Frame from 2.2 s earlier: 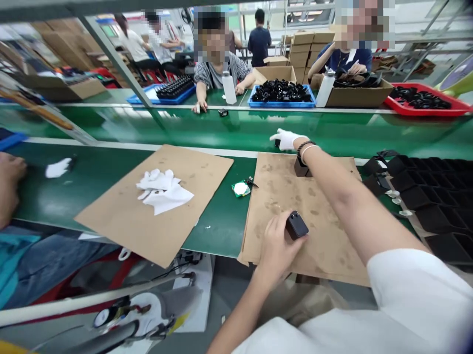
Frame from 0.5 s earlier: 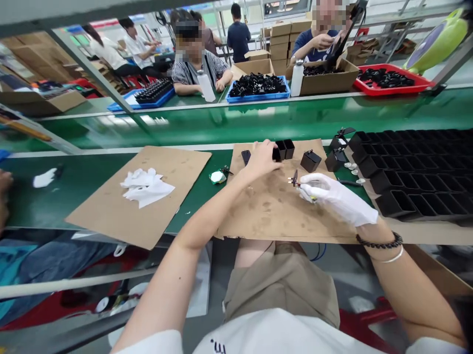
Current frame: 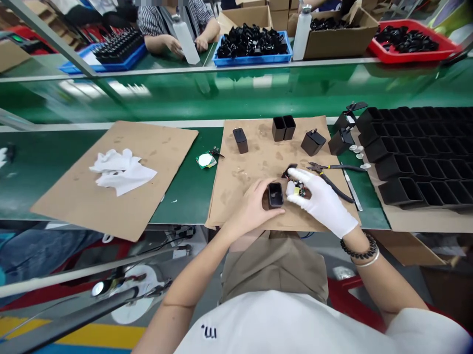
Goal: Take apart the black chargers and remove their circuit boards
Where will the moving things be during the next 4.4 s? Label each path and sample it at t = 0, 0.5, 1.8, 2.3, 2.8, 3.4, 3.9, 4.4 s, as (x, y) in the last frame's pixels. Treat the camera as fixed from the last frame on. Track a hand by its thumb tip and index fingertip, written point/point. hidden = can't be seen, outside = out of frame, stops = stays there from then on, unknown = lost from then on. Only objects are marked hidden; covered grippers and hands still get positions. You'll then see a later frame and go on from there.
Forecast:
black charger shell: (275, 195) (275, 197) (264, 206) (262, 207) (262, 203) (266, 200) (277, 203) (287, 204)
circuit board with plug cap: (295, 188) (297, 189) (276, 204) (267, 205) (276, 205) (274, 200) (279, 202) (291, 202)
left hand: (284, 209)/(277, 181) (284, 210)/(277, 186) (280, 216)/(272, 182) (276, 215)/(271, 182) (277, 211)/(269, 182) (275, 209)/(271, 185) (288, 212)/(278, 198) (300, 218)/(287, 191)
right hand: (292, 191)/(291, 170) (320, 173)/(318, 161) (286, 228)/(269, 199) (280, 219)/(255, 206) (278, 219)/(268, 215) (274, 202)/(264, 197) (293, 192)/(283, 180) (292, 199)/(286, 178)

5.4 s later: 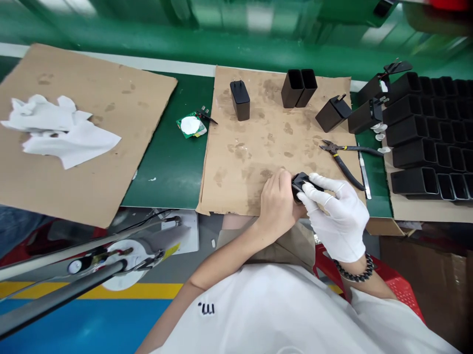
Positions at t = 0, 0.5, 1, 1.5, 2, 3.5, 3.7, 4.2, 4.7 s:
black charger shell: (299, 187) (313, 188) (292, 185) (293, 187) (298, 174) (302, 166) (305, 167) (306, 183) (312, 177)
left hand: (297, 193)/(296, 186) (280, 191)/(271, 166) (294, 200)/(297, 171) (292, 191)/(301, 181) (263, 171)/(250, 143) (269, 175)/(270, 162) (278, 177)/(280, 162) (301, 186)/(311, 171) (278, 179)/(273, 150)
right hand: (302, 194)/(298, 189) (307, 199)/(306, 187) (300, 196)/(297, 189) (301, 197)/(289, 189) (304, 180)/(299, 173) (318, 171)/(316, 164) (307, 174)/(302, 165) (303, 190)/(300, 179) unknown

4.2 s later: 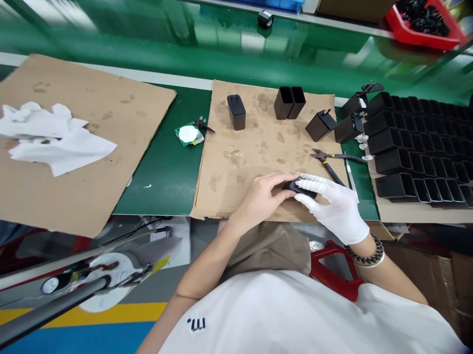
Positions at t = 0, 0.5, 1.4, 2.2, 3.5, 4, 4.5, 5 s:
black charger shell: (298, 187) (303, 180) (314, 167) (308, 142) (288, 31) stops
circuit board with plug cap: hidden hidden hidden hidden hidden hidden (451, 29) (308, 184)
left hand: (293, 191)/(303, 176) (272, 184)/(267, 157) (269, 183)/(268, 163) (268, 184)/(271, 168) unknown

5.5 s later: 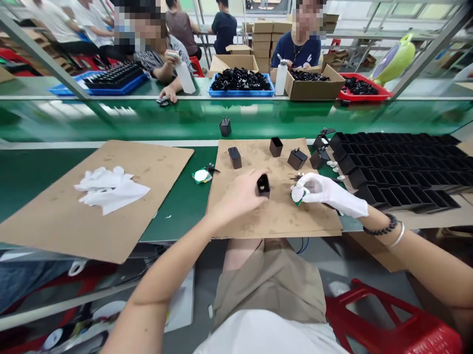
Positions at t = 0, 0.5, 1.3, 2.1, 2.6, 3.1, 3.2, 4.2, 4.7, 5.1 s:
black charger shell: (262, 186) (265, 208) (272, 215) (272, 215) (270, 214) (271, 211) (273, 213) (272, 200) (277, 201) (267, 200)
circuit board with plug cap: (299, 194) (287, 203) hidden (287, 216) (283, 215) (274, 210) (275, 212) hidden hidden hidden
left hand: (263, 195)/(270, 172) (271, 219)/(264, 194) (269, 222)/(283, 199) (277, 219)/(282, 197) (281, 222)/(277, 196) (279, 222)/(269, 197) (279, 229)/(271, 200) (271, 205)/(269, 192) (253, 208)/(242, 188) (262, 202)/(264, 190)
right hand: (297, 196)/(294, 190) (284, 216)/(296, 202) unknown

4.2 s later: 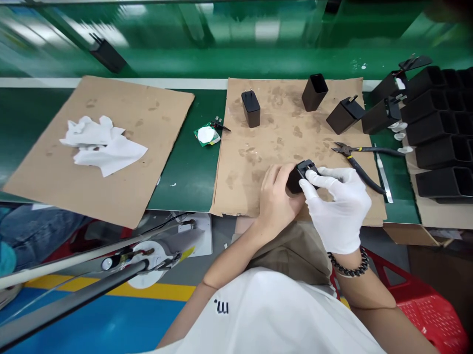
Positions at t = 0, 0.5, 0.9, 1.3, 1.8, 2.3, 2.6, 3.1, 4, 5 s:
black charger shell: (300, 177) (308, 180) (293, 177) (295, 180) (297, 179) (302, 174) (318, 160) (320, 153) (291, 190) (269, 174)
circuit board with plug cap: hidden hidden hidden hidden hidden hidden hidden hidden (294, 188) (276, 182)
black and yellow cutting pliers: (352, 153) (352, 153) (352, 153) (352, 153) (352, 153) (352, 153) (352, 153) (352, 153) (352, 153) (373, 154)
left hand: (300, 184)/(300, 169) (274, 186)/(262, 159) (290, 183)/(294, 165) (289, 175)/(299, 167) (290, 174)/(293, 163) (276, 174)/(276, 169) (273, 175)/(272, 171) (271, 175)/(273, 172) (287, 198)/(296, 172) (280, 182)/(262, 159)
right hand: (307, 177)/(306, 173) (305, 191)/(301, 178) (296, 188)/(294, 182) (299, 193)/(289, 176) (297, 187)/(289, 175) (298, 179)/(305, 161) (324, 163)/(307, 164) (326, 152)/(315, 152) (303, 177)/(290, 172) (355, 177)/(349, 161)

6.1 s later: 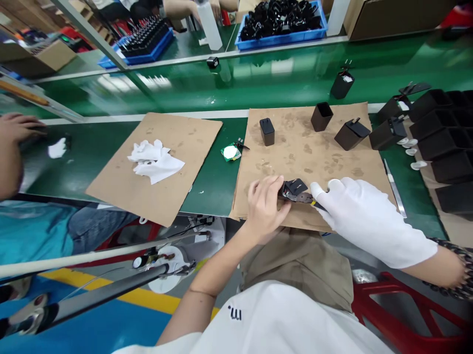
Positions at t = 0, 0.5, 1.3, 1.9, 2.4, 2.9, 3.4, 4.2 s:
black charger: (267, 132) (267, 132) (267, 132) (267, 131) (280, 170) (306, 203) (301, 203) (302, 204)
black charger shell: (284, 193) (214, 208) (263, 183) (265, 185) (259, 184) (246, 178) stops
circuit board with plug cap: (293, 192) hidden hidden (345, 162) stops
black and yellow cutting pliers: (312, 201) (312, 186) (312, 164) (294, 168) stops
left hand: (286, 198)/(285, 180) (219, 221)/(219, 220) (281, 187)/(265, 174) (280, 191)/(265, 175) (287, 193)/(255, 166) (311, 215)/(295, 172) (314, 211)/(305, 179) (304, 212)/(303, 180)

